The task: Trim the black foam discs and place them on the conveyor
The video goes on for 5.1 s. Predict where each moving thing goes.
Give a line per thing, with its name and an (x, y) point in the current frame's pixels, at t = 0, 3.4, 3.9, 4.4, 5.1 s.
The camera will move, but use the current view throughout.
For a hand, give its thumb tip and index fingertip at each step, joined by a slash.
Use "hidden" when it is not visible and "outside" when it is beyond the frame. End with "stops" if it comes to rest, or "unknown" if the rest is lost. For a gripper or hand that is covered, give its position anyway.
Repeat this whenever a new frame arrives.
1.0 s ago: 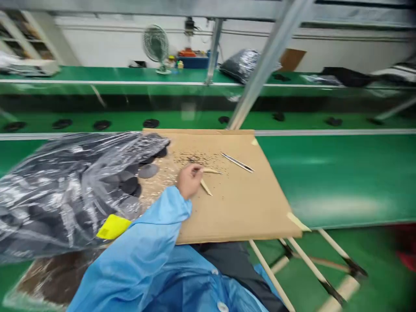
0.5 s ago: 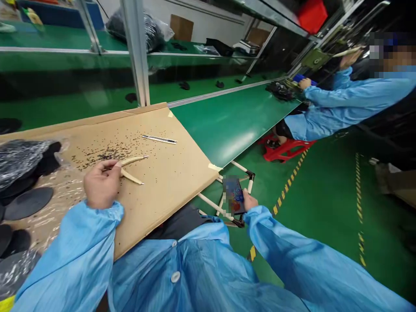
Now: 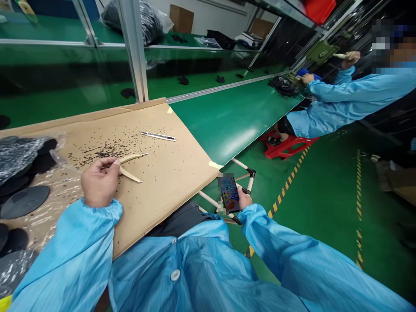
cream-handled cutting pliers: (125, 165) (125, 165) (125, 165) (125, 165) (117, 163)
left hand: (120, 162)/(116, 158) (120, 160)/(122, 159) (119, 160)/(121, 158) (120, 161)/(121, 159) (103, 157)/(104, 157)

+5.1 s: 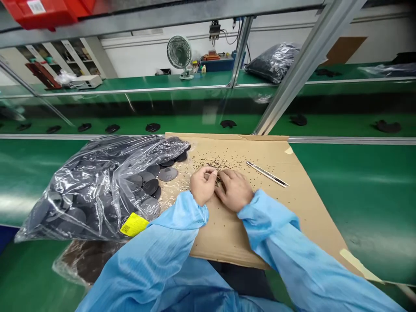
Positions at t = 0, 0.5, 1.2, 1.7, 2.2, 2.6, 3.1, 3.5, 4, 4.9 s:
cream-handled cutting pliers: (219, 179) (266, 166) (251, 170) (261, 165) (259, 170) (246, 176) (236, 175) (234, 174) (239, 173) (225, 181)
black notched curved piece: (228, 123) (228, 123) (230, 123) (236, 131) (236, 170) (209, 164) (211, 163) (212, 164) (211, 159) (215, 172)
left hand: (216, 172)/(216, 171) (219, 165)/(214, 165) (227, 129)/(232, 127) (236, 118)/(233, 118) (224, 161)/(226, 160) (220, 163)/(212, 159) (215, 161)/(212, 163) (215, 163)/(214, 164) (214, 159)/(209, 157) (218, 164)/(218, 163)
right hand: (216, 185)/(218, 174) (259, 164)/(268, 154) (246, 168)/(246, 162) (253, 160)/(251, 157) (243, 165)/(242, 165) (234, 175)/(239, 162) (232, 176)/(232, 168) (234, 175)/(231, 169) (234, 174)/(232, 169) (227, 184)/(221, 175)

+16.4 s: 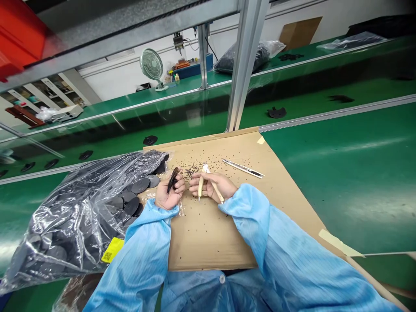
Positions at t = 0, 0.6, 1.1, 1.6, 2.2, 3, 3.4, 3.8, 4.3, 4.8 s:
cream-handled cutting pliers: (206, 180) (194, 168) (191, 162) (188, 156) (205, 175) (204, 176) (204, 176) (204, 174) (202, 174) (196, 185)
black notched curved piece: (172, 179) (177, 167) (175, 169) (174, 170) (181, 176) (178, 175) (180, 177) (181, 178) stops
black foam disc: hidden hidden hidden (174, 154) (193, 179) (190, 177) (189, 177) (188, 179) (184, 178) (185, 176)
right hand: (199, 171)/(190, 179) (178, 173)/(179, 170) (143, 188)/(141, 182) (172, 159)/(174, 154) (196, 176)/(195, 165) (194, 176)/(195, 173) (193, 175)/(199, 177) (190, 178)/(195, 173) (189, 178)/(192, 174) (187, 183)/(184, 181)

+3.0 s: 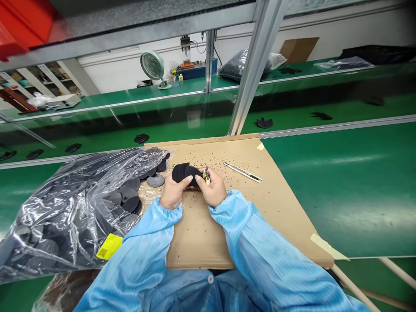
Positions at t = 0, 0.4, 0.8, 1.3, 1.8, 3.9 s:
cream-handled cutting pliers: (207, 176) (207, 177) (207, 175) (205, 175) (199, 185) hidden
black notched curved piece: (181, 173) (183, 176) (184, 177) (183, 177) (186, 177) (195, 184)
left hand: (191, 177)/(188, 168) (192, 177)/(192, 170) (193, 180)/(192, 172) (188, 175)/(188, 171) (185, 173)/(188, 174) (196, 176)/(200, 178)
right hand: (197, 176)/(198, 173) (197, 175)/(202, 177) (193, 177)/(197, 172) (193, 178)/(195, 174) (191, 182)/(187, 180) unknown

